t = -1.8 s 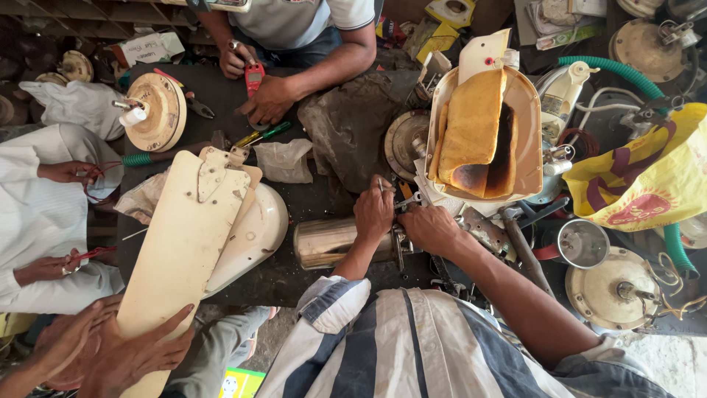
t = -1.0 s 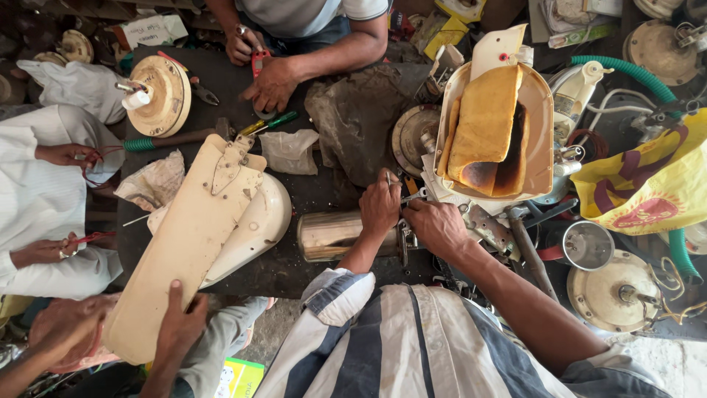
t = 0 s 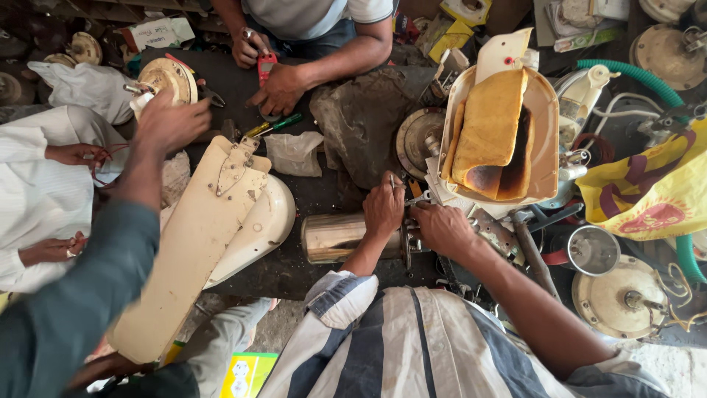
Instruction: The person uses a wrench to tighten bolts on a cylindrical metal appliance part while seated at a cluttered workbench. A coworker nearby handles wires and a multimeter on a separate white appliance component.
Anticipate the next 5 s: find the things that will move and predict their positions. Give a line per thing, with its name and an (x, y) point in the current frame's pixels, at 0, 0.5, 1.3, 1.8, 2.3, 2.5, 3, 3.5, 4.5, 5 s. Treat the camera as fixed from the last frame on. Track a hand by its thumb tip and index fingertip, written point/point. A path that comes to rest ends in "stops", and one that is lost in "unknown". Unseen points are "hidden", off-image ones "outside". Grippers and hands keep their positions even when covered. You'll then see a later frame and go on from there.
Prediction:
left hand: (400, 183)/(398, 183) (400, 182)/(397, 182) (389, 185)/(392, 185) (380, 189)/(384, 189) (374, 192)/(379, 190) (372, 192)/(378, 190) (373, 187)/(379, 184) (383, 180)/(386, 180) (400, 233)/(401, 220) (380, 205)/(385, 195)
right hand: (411, 231)/(412, 218) (413, 226)/(418, 221) (404, 234)/(407, 222) (397, 236)/(400, 228) (391, 233)/(393, 227) (404, 233)/(402, 222) (436, 291)/(440, 290) (411, 275)/(409, 268) (400, 267)/(408, 255) (405, 268)/(408, 258)

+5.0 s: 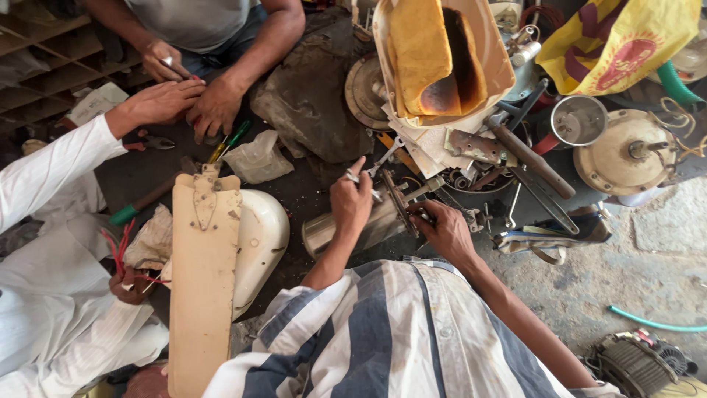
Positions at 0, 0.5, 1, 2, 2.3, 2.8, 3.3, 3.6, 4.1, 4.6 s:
left hand: (363, 171)/(364, 161) (371, 163)/(368, 150) (374, 164)/(370, 150) (372, 174)/(377, 165) (377, 169)/(376, 162) (377, 174)/(379, 167) (375, 167)/(380, 148) (378, 161)/(384, 150) (388, 180)/(391, 162) (404, 180)/(400, 165)
right hand: (411, 219)/(410, 209) (411, 217)/(411, 206) (410, 218)/(409, 206) (410, 219)/(414, 211) (410, 218)/(415, 211) (410, 217)/(412, 209) (416, 210)/(417, 208) (434, 166)/(438, 169) (426, 168)/(430, 172) (420, 163)/(424, 167)

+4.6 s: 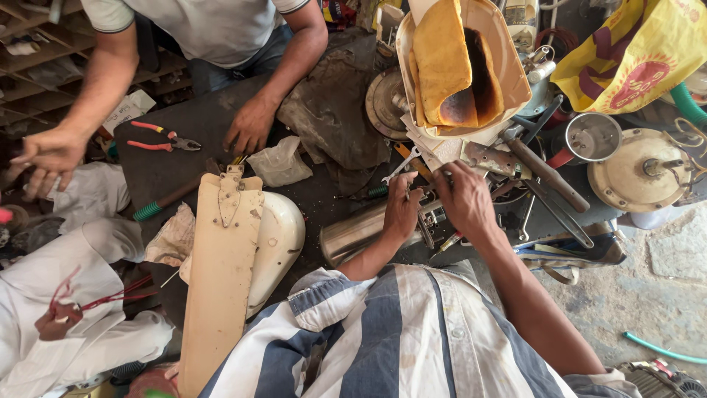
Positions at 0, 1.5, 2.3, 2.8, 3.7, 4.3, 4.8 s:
steel cylindrical tank with flange: (369, 232) (372, 233) (375, 233) (378, 230) (389, 210) (376, 227) (376, 225)
left hand: (418, 190)/(414, 175) (411, 165)/(418, 153) (405, 173)/(420, 155) (403, 159)/(424, 146) (440, 164)/(448, 156) (420, 175)/(432, 165) (420, 173)/(432, 164)
right hand: (436, 172)/(440, 177) (405, 194)/(419, 178) (415, 187)/(415, 171) (422, 195)/(426, 190) (452, 160)/(447, 151) (457, 171)/(453, 169) (450, 162)/(446, 163)

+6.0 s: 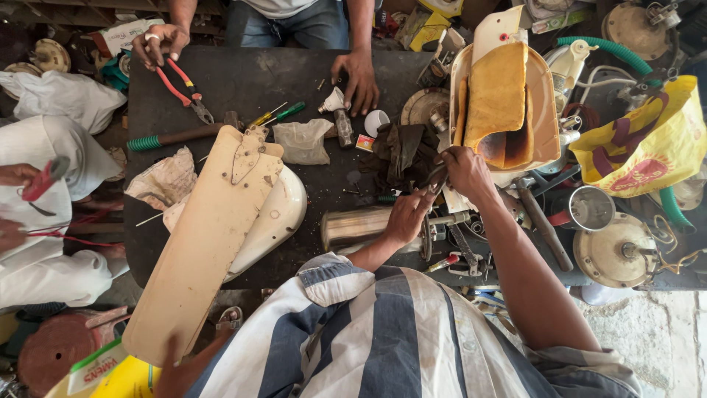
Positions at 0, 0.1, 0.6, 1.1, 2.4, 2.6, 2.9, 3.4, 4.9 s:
steel cylindrical tank with flange: (371, 230) (371, 231) (371, 229) (369, 230) (382, 219) (382, 217) (378, 215) (377, 216) (367, 250)
left hand: (431, 194)/(435, 197) (432, 194)/(435, 196) (427, 186)/(428, 177) (429, 185)/(437, 196) (401, 185)/(409, 182) (399, 185)/(407, 183) (397, 178)/(402, 176) (395, 176)/(399, 158) (431, 276)/(450, 246)
right hand: (445, 150)/(439, 159) (443, 154)/(439, 166) (440, 145)/(440, 155) (432, 156)/(440, 158) (393, 187)/(406, 158) (392, 186)/(405, 160) (383, 184)/(401, 157) (377, 167)/(404, 148) (443, 261)/(451, 269)

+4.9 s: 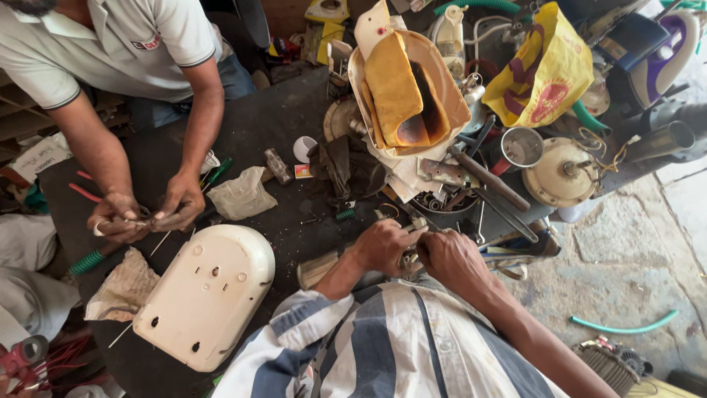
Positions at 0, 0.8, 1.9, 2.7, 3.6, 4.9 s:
steel cylindrical tank with flange: (348, 266) (334, 263) (332, 268) (332, 258) stops
left hand: (415, 265)/(420, 231) (390, 240)/(380, 229) (402, 272)/(414, 250) (405, 269)/(412, 255) (404, 279)/(390, 266) (387, 271)/(377, 252)
right hand: (418, 248)/(428, 251) (385, 218)/(384, 218) (414, 277)/(416, 273) (414, 274)/(419, 275) (413, 264)/(404, 258) (399, 260)/(389, 246)

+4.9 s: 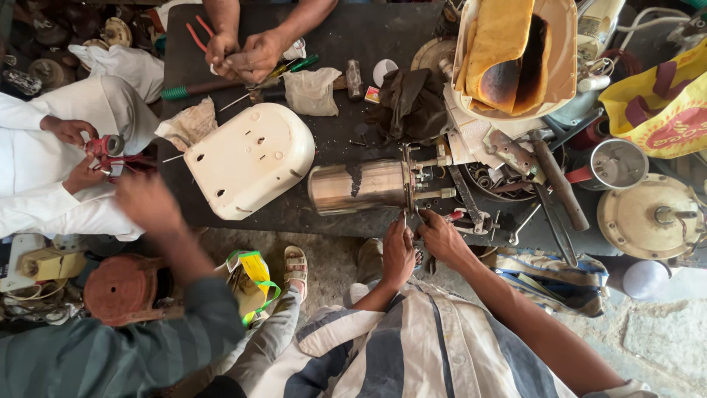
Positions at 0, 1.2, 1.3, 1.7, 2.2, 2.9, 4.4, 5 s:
steel cylindrical tank with flange: (360, 186) (360, 186) (360, 186) (360, 186) (360, 186) (343, 202) (340, 190) (342, 186)
dark metal pliers: (424, 234) (417, 237) (417, 238) (417, 240) (405, 243) (406, 247) (407, 231) (403, 227)
left hand: (406, 231)/(406, 209) (405, 224)/(414, 231) (405, 224)/(413, 234) (407, 230)/(414, 240) (395, 232)/(404, 237) (395, 231)/(397, 241) (389, 222)/(385, 223) (390, 215)/(386, 208)
right hand: (423, 227)/(420, 212) (423, 230)/(421, 224) (420, 228)/(419, 221) (422, 241)/(423, 226) (410, 238)/(410, 239) (401, 248)/(406, 228) (410, 232)/(409, 223) (405, 223)/(407, 228)

